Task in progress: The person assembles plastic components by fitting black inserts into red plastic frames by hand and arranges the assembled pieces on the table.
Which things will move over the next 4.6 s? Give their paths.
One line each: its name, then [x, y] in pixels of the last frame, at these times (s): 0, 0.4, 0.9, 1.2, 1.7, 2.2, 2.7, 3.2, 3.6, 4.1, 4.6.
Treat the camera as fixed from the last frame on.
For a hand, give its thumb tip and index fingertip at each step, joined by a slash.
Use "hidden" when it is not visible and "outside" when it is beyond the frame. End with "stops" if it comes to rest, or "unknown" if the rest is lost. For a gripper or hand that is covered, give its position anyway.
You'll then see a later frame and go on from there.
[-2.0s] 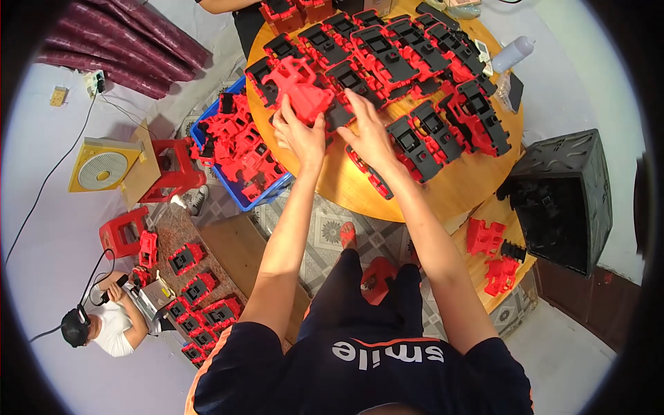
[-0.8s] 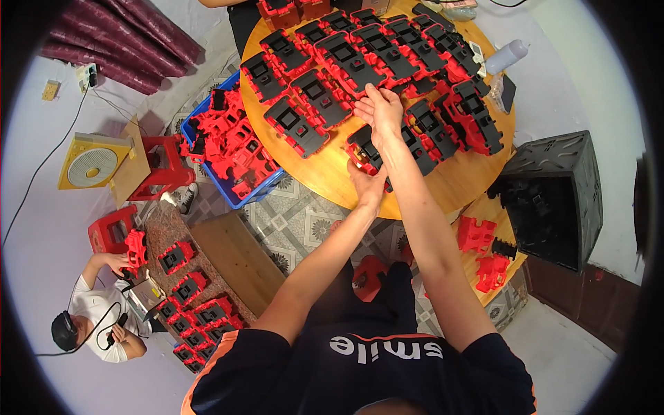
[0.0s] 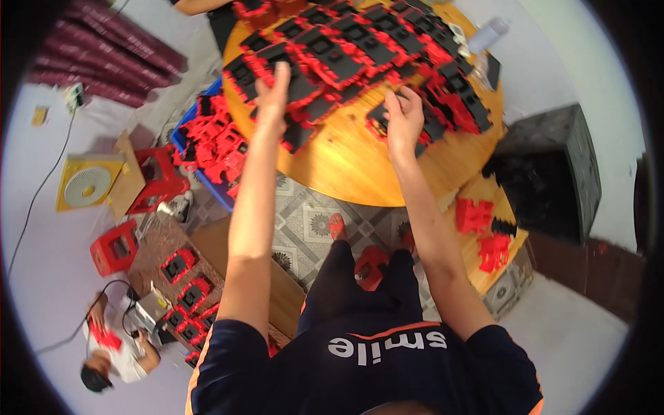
assembled red and black piece: [287, 78] [290, 71] [281, 74] [278, 73] [292, 77] [354, 69] hidden hidden hidden hidden hidden
assembled red and black piece: [459, 100] [459, 100] [459, 100] [451, 91] [437, 93] stops
red plastic frame: [474, 216] [474, 216] [474, 216] [474, 216] [474, 216] [474, 216] [474, 216] [482, 237] [454, 264] [455, 251] [442, 256]
black plastic insert: [504, 227] [504, 227] [504, 227] [504, 227] [504, 227] [504, 227] [504, 227] [504, 227] [504, 227] [501, 215] [453, 271]
left hand: [282, 67]/[259, 81] [291, 79]/[260, 77] [282, 79]/[250, 81] [288, 83]/[253, 76] [311, 98]/[254, 80] [361, 216]/[343, 193] [455, 217]/[459, 201] [465, 197]/[461, 193] [452, 244]/[461, 245] [446, 235]/[453, 231] [441, 244]/[439, 222]
right hand: [389, 92]/[399, 89] [406, 142]/[430, 134] [445, 130]/[464, 140] [451, 108]/[476, 96] [425, 116]/[467, 99] [439, 237]/[443, 231] [482, 226]/[493, 218] [487, 243]/[490, 233] [469, 261]/[471, 258] [504, 210]/[507, 209] [451, 276]/[452, 272]

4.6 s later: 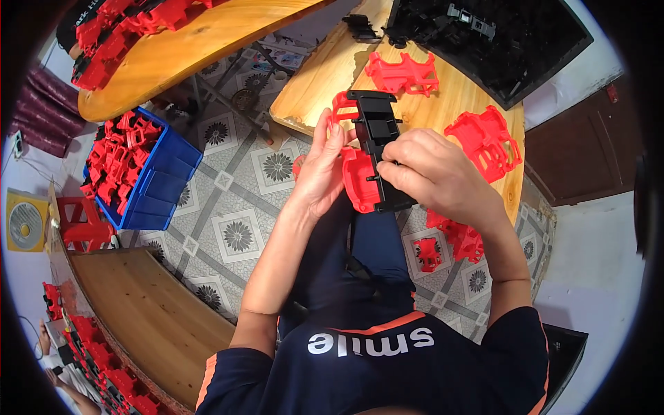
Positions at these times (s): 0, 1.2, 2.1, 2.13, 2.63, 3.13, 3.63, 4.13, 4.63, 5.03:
red plastic frame: [358, 154] [291, 134] outside stops
red plastic frame: [402, 75] [402, 75] [402, 75] [402, 75] [350, 135] [321, 195] [330, 186] [324, 162] [335, 158] [340, 160]
black plastic insert: [381, 148] [297, 133] outside stops
black plastic insert: [362, 28] [362, 28] [362, 28] [362, 28] [362, 28] [360, 29] [393, 101] [393, 115] [369, 152] [358, 154]
left hand: [335, 125]/[332, 110] [308, 136]/[241, 110] [239, 49]/[220, 43] [264, 52]/[247, 46] [310, 125]/[342, 117] [300, 175]/[323, 163] [302, 179]/[306, 157] [295, 158]/[286, 139] [318, 156]/[291, 132] [325, 156]/[298, 127]
right hand: [398, 184]/[390, 168] [336, 163]/[336, 112] [426, 94]/[447, 73] [422, 88]/[440, 66] [373, 99]/[357, 84] [356, 32]/[372, 23] [415, 102]/[415, 94] [398, 106]/[395, 96] [380, 165]/[397, 162] [364, 175]/[383, 171]

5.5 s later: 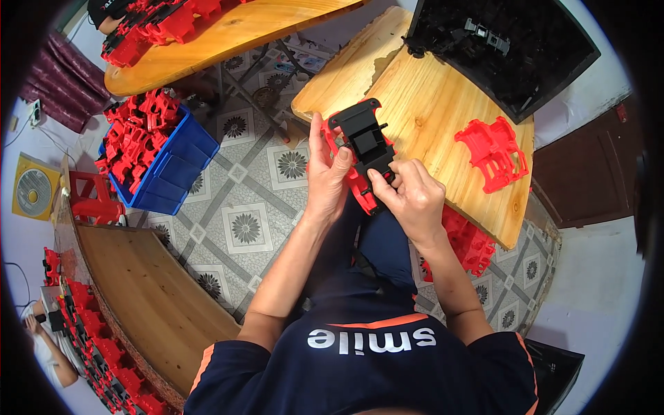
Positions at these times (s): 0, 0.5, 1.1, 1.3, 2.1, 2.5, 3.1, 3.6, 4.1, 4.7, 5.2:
red plastic frame: [357, 157] [357, 155] [360, 128] [359, 132] [136, 63] [188, 38] [153, 47] stops
red plastic frame: [492, 154] [492, 154] [492, 154] [492, 154] [492, 154] [492, 154] [481, 139] [440, 135] [423, 153] [359, 165] [382, 160]
black plastic insert: [369, 153] [368, 151] [364, 129] [361, 133] [133, 52] [178, 32] hidden hidden hidden hidden hidden
black plastic insert: hidden hidden hidden hidden hidden hidden hidden hidden hidden [490, 174] [478, 188]
left hand: [349, 144]/[318, 114] [350, 146]/[327, 111] [344, 96]/[342, 89] [343, 95]/[340, 83] [119, 43]/[130, 45] [127, 40]/[127, 46] [411, 124]/[398, 91] [414, 134]/[418, 111] [399, 151]/[400, 127] [362, 185]/[367, 152] [355, 143]/[374, 139]
right hand: [374, 175]/[393, 171] [374, 173]/[392, 170] [365, 87]/[360, 76] [374, 97]/[366, 80] [404, 153]/[401, 134] [415, 183]/[416, 166] [488, 157]/[498, 149] [487, 110]/[483, 102] [463, 41]/[470, 39] [519, 163]/[521, 163] [491, 188]/[487, 177]

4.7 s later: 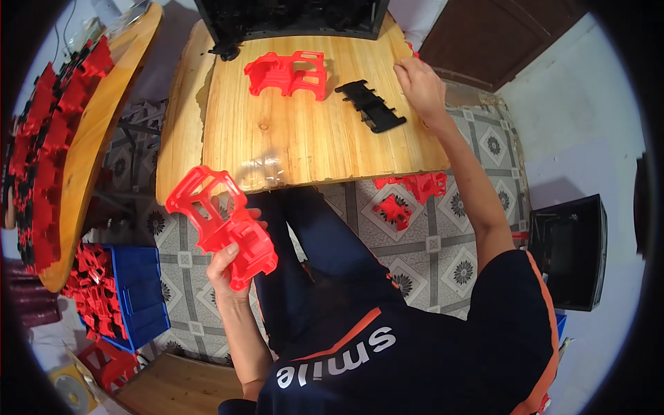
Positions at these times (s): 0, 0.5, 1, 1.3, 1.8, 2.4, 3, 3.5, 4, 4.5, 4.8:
red plastic frame: [222, 225] [223, 221] [219, 219] [216, 226] [211, 212] [64, 134] [75, 118] stops
red plastic frame: [287, 75] [287, 75] [287, 75] [287, 75] [287, 75] [287, 75] [277, 94] [228, 166] [215, 182] [212, 211] [226, 213]
black plastic insert: [370, 106] [366, 131] [240, 195] [235, 200] [218, 204] [56, 127] [63, 113] stops
black plastic insert: hidden hidden hidden hidden hidden hidden hidden hidden [280, 105] [339, 83] [343, 100]
small round black plastic part: [227, 51] [227, 51] [227, 51] [227, 51] [227, 51] [227, 51] [227, 51] [219, 49] [292, 132] stops
left hand: [231, 249]/[226, 202] [197, 220]/[218, 189] [217, 218]/[198, 190] [219, 223]/[200, 188] [191, 204]/[170, 187] [93, 125]/[63, 122] [216, 104]/[178, 87] [224, 183]/[208, 153] [199, 190]/[201, 174] [192, 217]/[198, 199] [206, 220]/[206, 197]
right hand: [392, 73]/[395, 71] [378, 121]/[366, 114] [264, 216]/[272, 194] [261, 226]/[268, 204] [212, 189]/[201, 143] [79, 99]/[95, 97] [309, 88]/[299, 66] [225, 57]/[223, 46] [294, 98]/[281, 84] [348, 74]/[335, 64] [380, 69]/[376, 64]

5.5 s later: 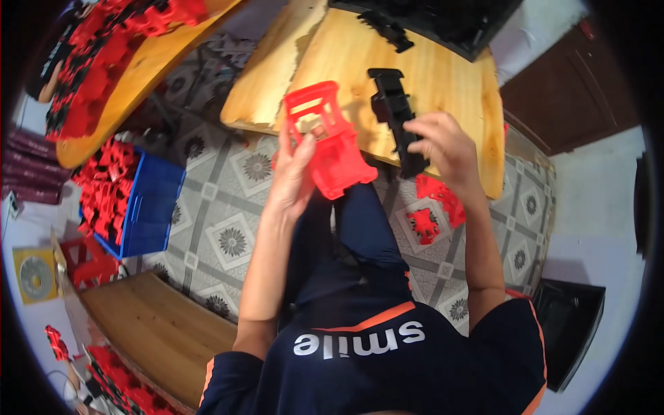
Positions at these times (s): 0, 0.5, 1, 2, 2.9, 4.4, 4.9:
red plastic frame: [328, 140] [322, 144] [329, 159] [59, 81] [71, 69] hidden hidden
black plastic insert: [397, 120] [339, 135] [340, 153] [55, 73] [67, 63] hidden hidden
left hand: [308, 133]/[297, 113] [323, 143]/[293, 114] [320, 168]/[262, 128] [68, 65]/[76, 66] [68, 66]/[59, 69] [45, 88]/[47, 73] [468, 212]/[461, 195]
right hand: [416, 145]/[412, 125] [354, 169]/[346, 149] [334, 130]/[338, 89] [408, 195]/[408, 180] [442, 274]/[445, 262] [466, 287]/[475, 277] [499, 157]/[507, 149]

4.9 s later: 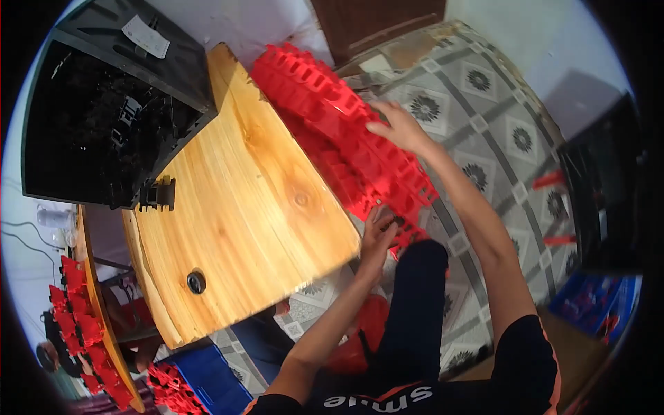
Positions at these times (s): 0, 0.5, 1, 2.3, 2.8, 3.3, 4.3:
black plastic insert: [158, 194] [158, 194] [158, 194] [158, 194] [158, 194] [158, 194] [168, 149]
stack of nested red frames: [348, 124] [312, 112] [348, 87] [182, 251] [166, 257] [160, 271] [153, 277]
red plastic frame: hidden hidden hidden hidden hidden [191, 223] [200, 356]
left hand: [393, 228]/[377, 209] [364, 163]/[365, 167] [369, 142]/[352, 144] [115, 291]/[129, 274] [127, 258]/[130, 261] [197, 254]/[163, 227] [177, 366]/[186, 340]
right hand: [369, 128]/[371, 104] [263, 56]/[267, 36] [351, 47]/[361, 26] [183, 152]/[176, 157] [189, 235]/[194, 196] [203, 218]/[197, 185] [156, 157]/[157, 137]

